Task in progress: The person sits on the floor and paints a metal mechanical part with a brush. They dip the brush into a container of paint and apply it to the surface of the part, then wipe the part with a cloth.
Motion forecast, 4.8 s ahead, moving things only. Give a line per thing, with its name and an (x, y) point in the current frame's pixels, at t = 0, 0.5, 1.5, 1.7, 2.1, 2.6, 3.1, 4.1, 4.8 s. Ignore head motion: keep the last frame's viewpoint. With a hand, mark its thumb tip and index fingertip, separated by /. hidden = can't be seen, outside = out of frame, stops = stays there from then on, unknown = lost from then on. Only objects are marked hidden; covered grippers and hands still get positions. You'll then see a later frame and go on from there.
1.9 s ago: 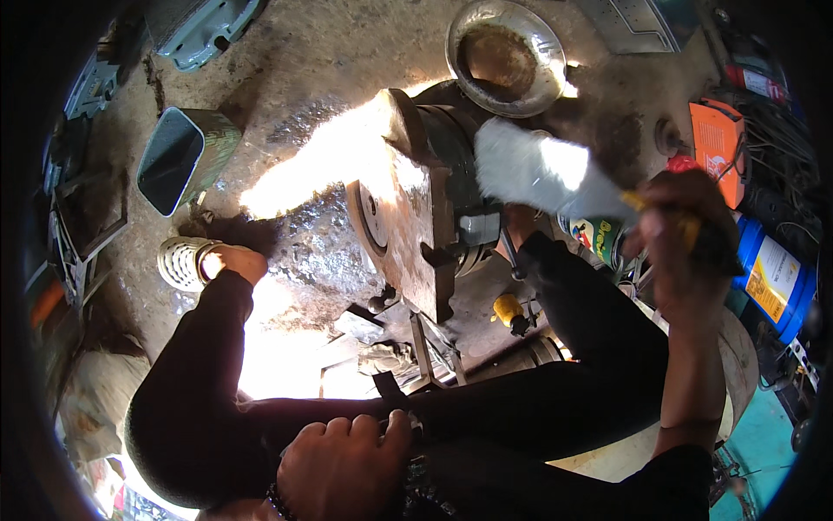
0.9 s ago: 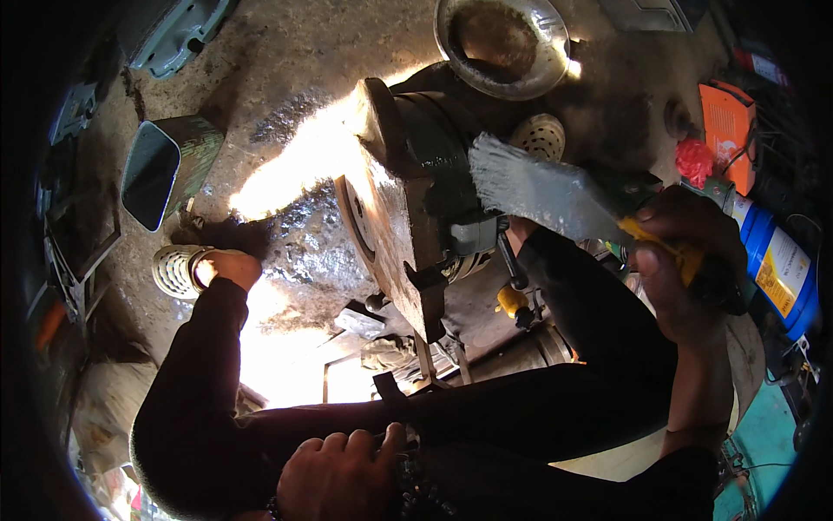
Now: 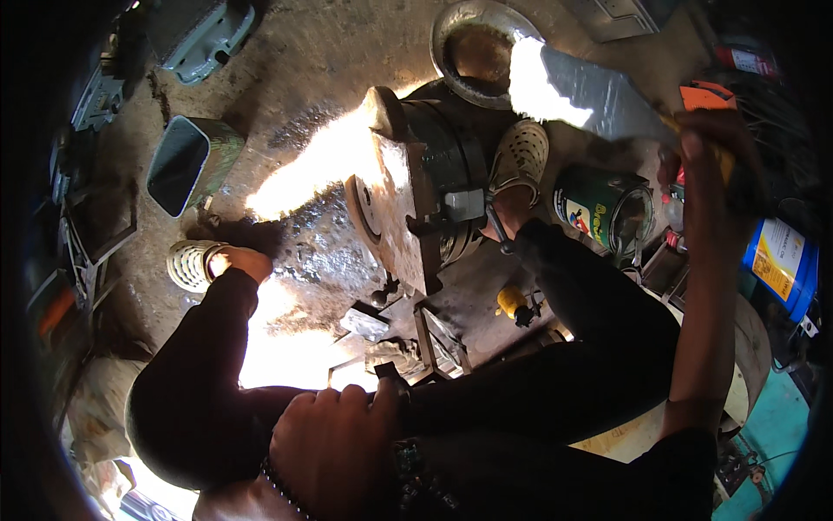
paintbrush with yellow and black handle: (638, 113) (566, 238) (570, 207) (600, 185) (566, 202) (561, 203) (575, 200) (566, 286) (623, 304)
black cloth: hidden hidden hidden hidden hidden hidden (423, 412) (404, 399) (416, 389)
left hand: (375, 432)/(383, 399) (382, 437)/(381, 425) (390, 430)/(388, 420) (387, 431)/(385, 422) (389, 432)/(386, 425) (396, 431)/(391, 424) (408, 436)/(395, 424) (398, 422)/(378, 405) (432, 401)/(401, 386)
right hand: (675, 126)/(674, 119) (572, 217)/(583, 221) (585, 185)/(594, 193) (610, 164)/(613, 175) (571, 187)/(580, 196) (568, 194)/(575, 198) (582, 205)/(587, 196) (562, 289)/(571, 284) (626, 303)/(636, 294)

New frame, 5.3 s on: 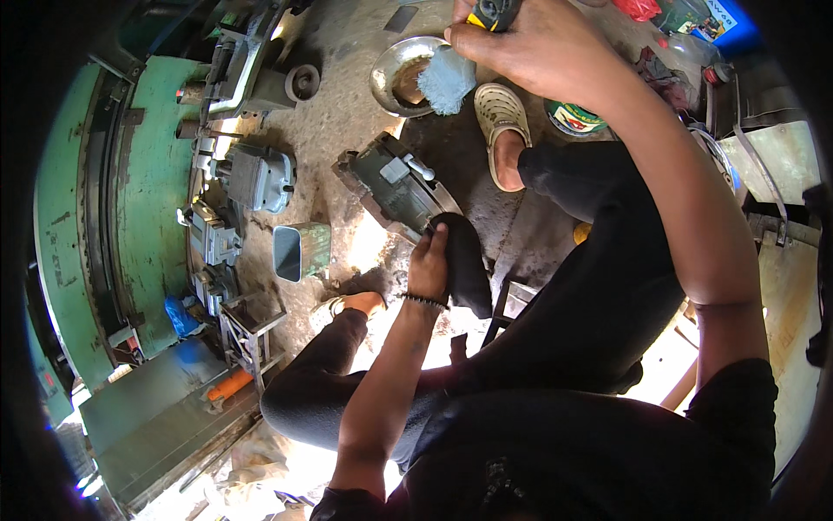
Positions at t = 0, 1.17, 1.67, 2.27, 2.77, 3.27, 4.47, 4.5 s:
paintbrush with yellow and black handle: (469, 46) (474, 41) (442, 139) (419, 116) (380, 100) (392, 116) (391, 131) (395, 130)
black cloth: (465, 264) (498, 205) (430, 305) (397, 315) (413, 279) (416, 287) (420, 304) (420, 304)
left hand: (439, 222)/(448, 230) (469, 188)/(471, 172) (426, 267)/(426, 259) (396, 287)/(396, 269) (407, 294)/(411, 274) (407, 303)/(412, 279) (409, 320)/(414, 297) (409, 321)/(415, 299)
right hand: (456, 33)/(462, 36) (473, 39)/(486, 40) (438, 137)/(442, 126) (412, 117)/(417, 106) (375, 103)/(385, 92) (382, 114)/(396, 104) (380, 123)/(385, 113) (385, 126)/(392, 117)

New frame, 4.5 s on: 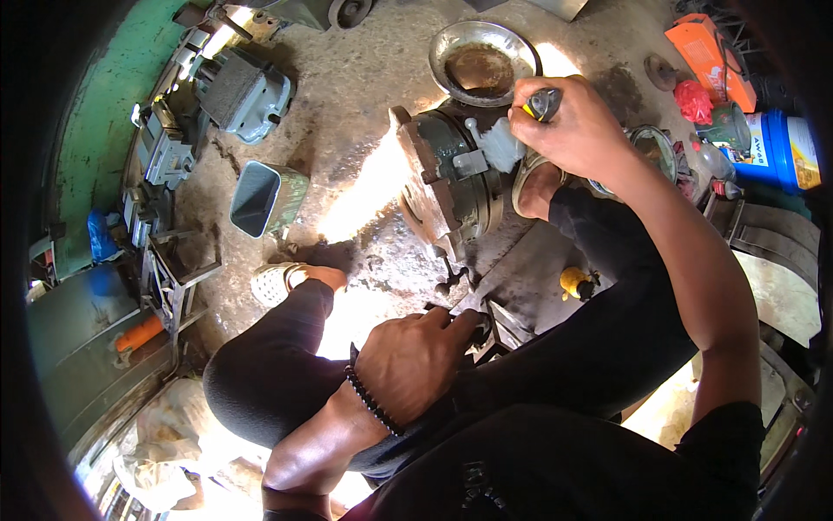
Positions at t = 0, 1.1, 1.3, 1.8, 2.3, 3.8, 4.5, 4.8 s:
paintbrush with yellow and black handle: (519, 125) (512, 141) (523, 94) (520, 130) (521, 117) (554, 127) (543, 192) (540, 207)
black cloth: (478, 328) (475, 328) (476, 327) (461, 325) (461, 328) (461, 353) stops
left hand: (459, 345)/(471, 320) (459, 344)/(464, 323) (461, 344)/(469, 322) (459, 336)/(463, 314) (451, 344)/(460, 315) (449, 365)/(443, 352) (445, 366)/(435, 354) (444, 368)/(435, 355)
right hand: (513, 114)/(520, 107) (506, 134)/(517, 131) (519, 101)/(528, 91) (507, 119)/(528, 115) (519, 110)/(528, 103) (565, 96)/(548, 68) (534, 189)/(538, 171) (536, 211)/(542, 192)

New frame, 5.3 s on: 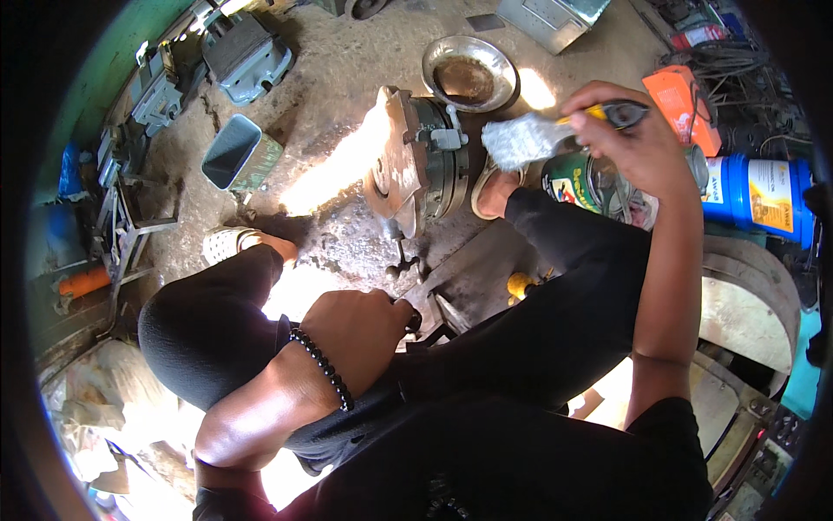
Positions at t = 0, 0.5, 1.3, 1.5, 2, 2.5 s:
paintbrush with yellow and black handle: (566, 128) (586, 51) (404, 34) (258, 118) (250, 152) hidden
black cloth: (411, 320) (404, 328) (388, 328) (349, 322) (349, 308) (348, 295)
left hand: (396, 331)/(389, 322) (376, 340)/(377, 331) (361, 339)/(365, 334) (319, 338)/(324, 330) (227, 307)/(237, 291) (334, 293)/(342, 274)
right hand: (569, 119)/(567, 114) (632, 39)/(613, 38) (494, 10)/(451, 31) (289, 93)/(284, 107) (247, 139)/(254, 139) (387, 252)/(343, 259)

